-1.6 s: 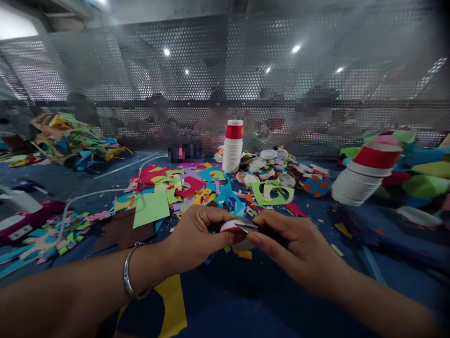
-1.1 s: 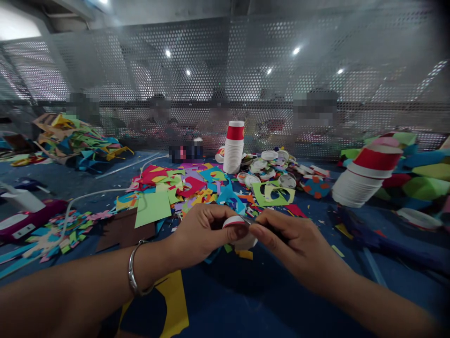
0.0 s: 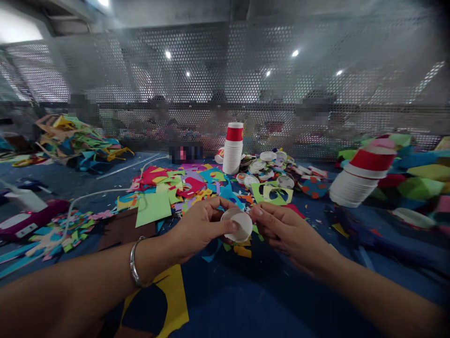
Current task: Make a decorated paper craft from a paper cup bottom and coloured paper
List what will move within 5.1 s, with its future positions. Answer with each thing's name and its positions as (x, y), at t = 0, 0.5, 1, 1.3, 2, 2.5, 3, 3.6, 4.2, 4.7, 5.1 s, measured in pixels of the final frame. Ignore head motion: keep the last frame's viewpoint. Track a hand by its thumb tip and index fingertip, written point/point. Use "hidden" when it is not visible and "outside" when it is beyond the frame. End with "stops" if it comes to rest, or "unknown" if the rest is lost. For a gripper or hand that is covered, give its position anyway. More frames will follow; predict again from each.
white paper cup bottom: (238, 225) (237, 226) (232, 217) (231, 219) (231, 227) (231, 229) (232, 229) (231, 230) (233, 249) (235, 251) (238, 248)
small dark snips: (251, 213) (248, 213) (250, 211) (251, 215) (253, 219) (254, 219) (255, 218) (253, 215) (251, 221) (253, 226) (255, 224)
left hand: (243, 227)/(238, 213) (242, 224)/(243, 216) (236, 208)/(235, 208) (235, 211)/(235, 212) (237, 215)/(233, 218) (237, 215)/(235, 216) (238, 217)/(235, 215) (239, 219)/(235, 218) (245, 234)/(240, 240) (246, 237)/(239, 231) (245, 230)/(234, 228)
right hand: (250, 206)/(252, 223) (248, 210)/(248, 225) (249, 219)/(255, 225) (249, 221)/(258, 228) (250, 225)/(259, 236) (250, 223)/(260, 237) (250, 223)/(259, 236) (249, 220)/(259, 233) (243, 232)/(246, 237) (244, 238)/(249, 240) (248, 235)/(252, 238)

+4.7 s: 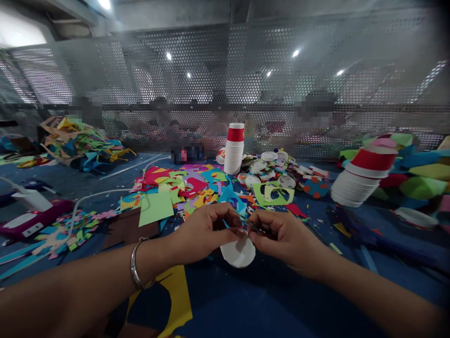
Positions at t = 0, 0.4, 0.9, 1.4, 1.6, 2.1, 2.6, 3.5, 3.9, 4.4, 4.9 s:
white paper cup bottom: (238, 250) (240, 246) (230, 235) (236, 275) (227, 275) stops
small dark snips: (255, 225) (257, 223) (278, 202) (269, 214) (271, 215) (276, 209) (274, 211) (270, 217) stops
blue paper with round cut-out: (216, 247) (216, 247) (216, 247) (216, 247) (216, 247) (216, 247) (216, 247) (216, 247) (208, 221) (208, 193) (202, 194)
left hand: (248, 236)/(241, 230) (247, 229)/(236, 228) (231, 217)/(225, 219) (232, 259)/(234, 254) (239, 250)/(222, 254) (203, 204)/(204, 205) (211, 206)/(212, 205) (210, 225)/(214, 215) (206, 220)/(210, 207) (202, 182)/(203, 179) (192, 176)/(191, 164)
right hand: (246, 237)/(251, 239) (251, 234)/(254, 237) (269, 203)/(274, 212) (263, 218)/(269, 224) (263, 219)/(269, 224) (266, 212)/(274, 217) (266, 213)/(272, 216) (266, 221)/(269, 222) stops

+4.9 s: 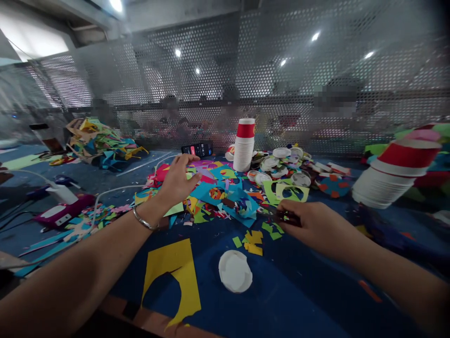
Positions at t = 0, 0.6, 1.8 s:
yellow paper with round cut-out: (174, 275) (169, 274) (180, 221)
left hand: (201, 173)/(200, 161) (182, 277)/(187, 253) (220, 173)/(220, 171)
right hand: (281, 221)/(283, 222) (286, 216)/(289, 219) (289, 216)/(292, 218)

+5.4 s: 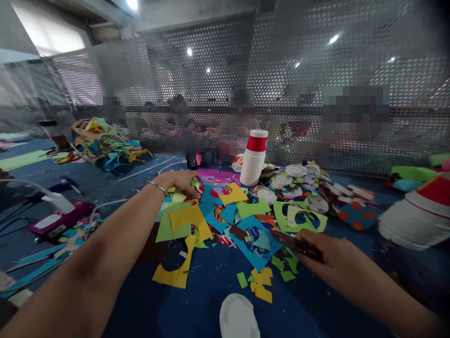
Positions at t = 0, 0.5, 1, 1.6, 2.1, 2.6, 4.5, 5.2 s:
small dark snips: (298, 245) (298, 247) (299, 246) (300, 249) (300, 249) (300, 249) (309, 234) (312, 233)
purple paper sheet: (217, 177) (217, 177) (223, 178) (228, 178) (228, 178) (227, 179) hidden hidden
left hand: (198, 198)/(202, 181) (198, 181)/(199, 178) unknown
right hand: (296, 251)/(302, 253) (296, 252)/(301, 256) (297, 252)/(302, 256) (297, 253)/(301, 257) (297, 252)/(299, 256) (297, 253)/(300, 257) (296, 234)/(301, 245) (297, 234)/(304, 247)

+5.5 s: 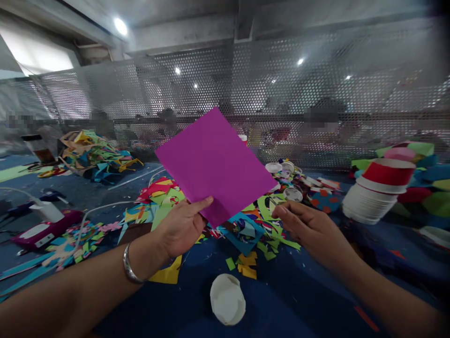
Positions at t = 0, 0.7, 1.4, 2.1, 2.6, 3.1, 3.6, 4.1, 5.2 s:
purple paper sheet: (217, 166) (225, 179) (225, 180) (222, 181) (221, 180) (221, 179) (222, 181) (221, 181) (227, 189)
left hand: (213, 196)/(212, 179) (226, 213)/(222, 189) (226, 216)/(222, 191) (227, 218)/(223, 201) (226, 216)/(220, 195) (227, 217)/(221, 194) (227, 218)/(222, 196) (229, 217)/(222, 193) (230, 226)/(227, 209)
right hand: (275, 208)/(281, 224) (281, 208)/(293, 227) (284, 210)/(298, 228) (281, 212)/(279, 223) (280, 211)/(281, 225) (281, 212)/(286, 227) (281, 210)/(285, 226) (282, 208)/(292, 229) (283, 208)/(286, 225)

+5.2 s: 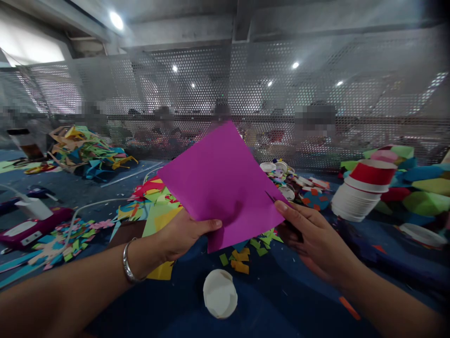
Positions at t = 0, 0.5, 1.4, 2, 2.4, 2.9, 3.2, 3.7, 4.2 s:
small dark snips: (275, 202) (275, 203) (273, 201) (274, 200) (276, 216) (276, 216) (272, 211) (274, 201) (274, 200)
purple paper sheet: (222, 186) (228, 189) (226, 194) (230, 198) (212, 177) (218, 184) (222, 194) (239, 220) (243, 222)
left hand: (225, 222)/(222, 206) (222, 225)/(220, 213) (225, 231)/(224, 215) (226, 214)/(228, 208) (208, 192)/(206, 189) (208, 198)/(208, 197) (215, 201)/(215, 199) (230, 225)/(232, 216) (234, 227)/(236, 221)
right hand: (275, 204)/(278, 221) (275, 202)/(279, 219) (272, 203)/(272, 211) (272, 200)/(272, 207) (267, 205)/(271, 224) (270, 204)/(276, 224) (267, 204)/(278, 228) (271, 202)/(267, 210) (272, 202)/(263, 210)

